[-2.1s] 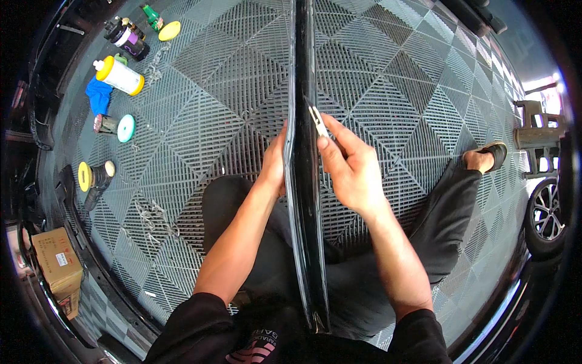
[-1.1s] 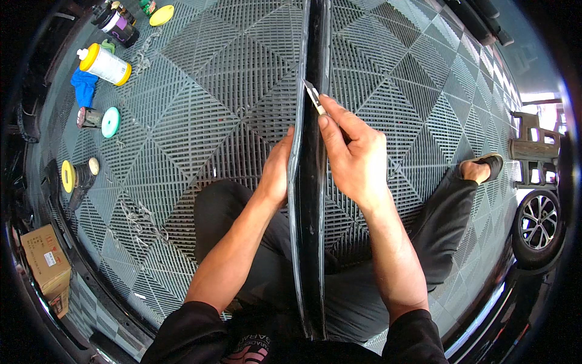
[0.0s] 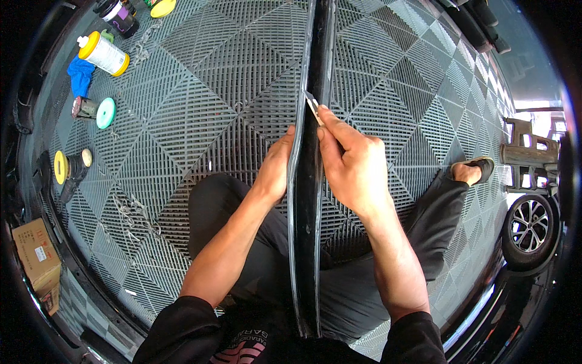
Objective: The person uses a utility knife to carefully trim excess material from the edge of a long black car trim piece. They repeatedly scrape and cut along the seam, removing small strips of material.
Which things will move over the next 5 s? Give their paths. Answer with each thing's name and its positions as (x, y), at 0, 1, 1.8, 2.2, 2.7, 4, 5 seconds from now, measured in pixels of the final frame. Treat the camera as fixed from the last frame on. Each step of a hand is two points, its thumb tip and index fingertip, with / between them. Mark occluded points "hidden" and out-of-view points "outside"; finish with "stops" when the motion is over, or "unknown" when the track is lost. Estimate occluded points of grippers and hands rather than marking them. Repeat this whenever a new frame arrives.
utility knife: (316, 114) (316, 122) (341, 122) (333, 100) (327, 106) (314, 117) (313, 129)
right hand: (325, 133)/(323, 112) (324, 138)/(324, 118) (346, 141)/(346, 127) (338, 112)/(337, 133) (330, 118)/(332, 125) (323, 130)/(323, 105) (318, 145)/(316, 115)

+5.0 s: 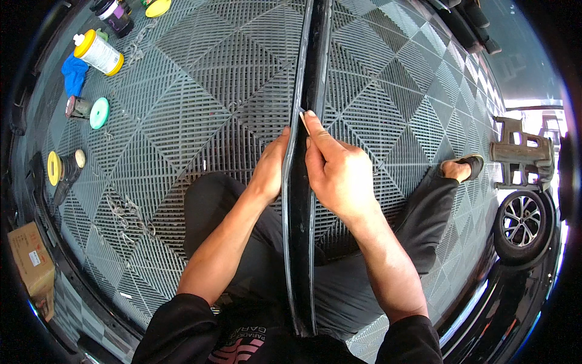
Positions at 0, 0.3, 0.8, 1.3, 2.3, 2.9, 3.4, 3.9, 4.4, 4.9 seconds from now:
utility knife: (306, 127) (303, 127) (302, 138) (299, 157) (308, 131) (308, 133) (306, 136) (305, 137) (302, 148) (306, 157)
right hand: (311, 143)/(309, 114) (310, 148)/(308, 118) (312, 162)/(308, 131) (310, 184)/(305, 151) (312, 149)/(311, 117) (314, 150)/(312, 119) (310, 153)/(309, 122) (310, 151)/(309, 121) (311, 169)/(307, 138) (313, 172)/(309, 143)

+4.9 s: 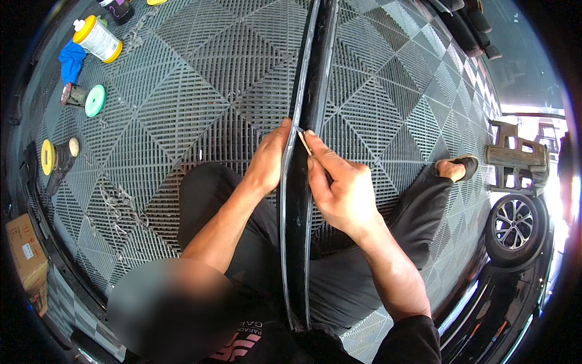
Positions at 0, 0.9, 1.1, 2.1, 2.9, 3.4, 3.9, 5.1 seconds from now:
utility knife: (307, 148) (308, 131) (311, 130) (310, 130) (308, 130) (307, 138) (305, 146) (317, 140)
right hand: (314, 164)/(312, 135) (312, 146)/(314, 117) (314, 146)/(315, 118) (317, 147)/(314, 118) (312, 145)/(312, 115) (315, 153)/(311, 123) (312, 166)/(308, 134) (320, 159)/(322, 128)

